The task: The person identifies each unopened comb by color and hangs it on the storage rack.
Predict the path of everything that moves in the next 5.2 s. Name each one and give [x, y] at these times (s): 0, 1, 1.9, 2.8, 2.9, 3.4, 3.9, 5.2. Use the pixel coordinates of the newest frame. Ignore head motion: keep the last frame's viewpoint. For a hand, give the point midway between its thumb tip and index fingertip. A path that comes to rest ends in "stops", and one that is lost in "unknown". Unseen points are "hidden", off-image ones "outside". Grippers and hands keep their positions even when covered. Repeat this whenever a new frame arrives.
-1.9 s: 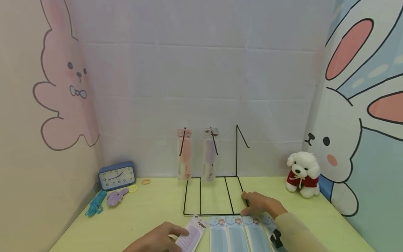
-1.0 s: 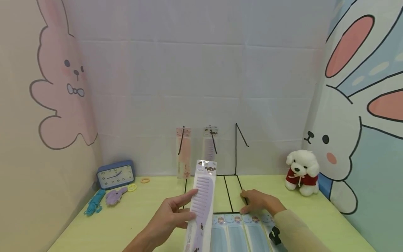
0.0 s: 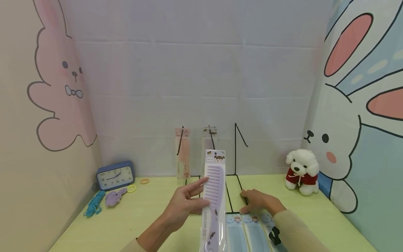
packaged purple comb: [214, 202] [215, 175] [213, 163] [210, 159] [208, 158] [209, 154] stops
left hand: [207, 190] [208, 166] [207, 156] [206, 155] [207, 155] [204, 161] [210, 185] [187, 206]

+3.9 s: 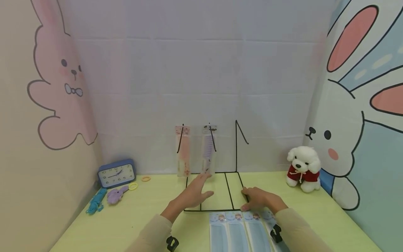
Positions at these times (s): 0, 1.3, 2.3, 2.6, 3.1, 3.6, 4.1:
left hand: [211, 183] [189, 203] [190, 204] [190, 203] [191, 205] stops

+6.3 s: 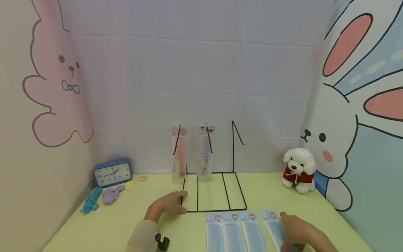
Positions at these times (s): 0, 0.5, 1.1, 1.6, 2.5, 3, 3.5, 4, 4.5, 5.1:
packaged blue comb: [279, 237] [284, 227] [275, 204] [257, 193] [247, 185] [244, 179] [237, 163] [236, 155] [235, 152] [232, 148]
right hand: [279, 233] [283, 215] [276, 188] [261, 180] [250, 173] [247, 169] [240, 155] [240, 147] [237, 150] [236, 156]

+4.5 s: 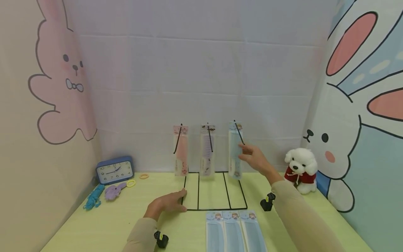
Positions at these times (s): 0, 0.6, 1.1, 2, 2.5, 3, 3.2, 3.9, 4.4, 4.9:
packaged blue comb: [253, 236] [253, 236] [253, 236] [253, 236] [252, 235] [262, 234] [264, 232] [286, 220] [269, 198] [255, 191]
right hand: [238, 150] [237, 155] [239, 187] [254, 237] [254, 242] [263, 237] [269, 233] [283, 209] [272, 198] [260, 188]

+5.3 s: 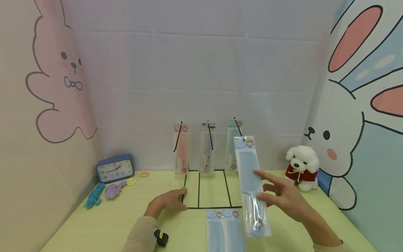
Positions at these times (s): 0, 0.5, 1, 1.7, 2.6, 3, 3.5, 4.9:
packaged blue comb: [252, 186] [250, 186] [251, 189] [243, 173] [235, 152] [236, 148] [233, 146] [233, 146]
right hand: [255, 183] [253, 181] [253, 184] [245, 172] [238, 153] [237, 156] [237, 159] [232, 235]

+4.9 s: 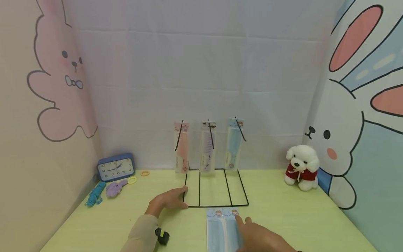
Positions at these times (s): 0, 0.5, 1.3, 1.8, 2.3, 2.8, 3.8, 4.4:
packaged blue comb: [234, 233] [237, 233] [244, 232] [250, 224] [246, 201] [250, 190] [245, 181] [242, 165]

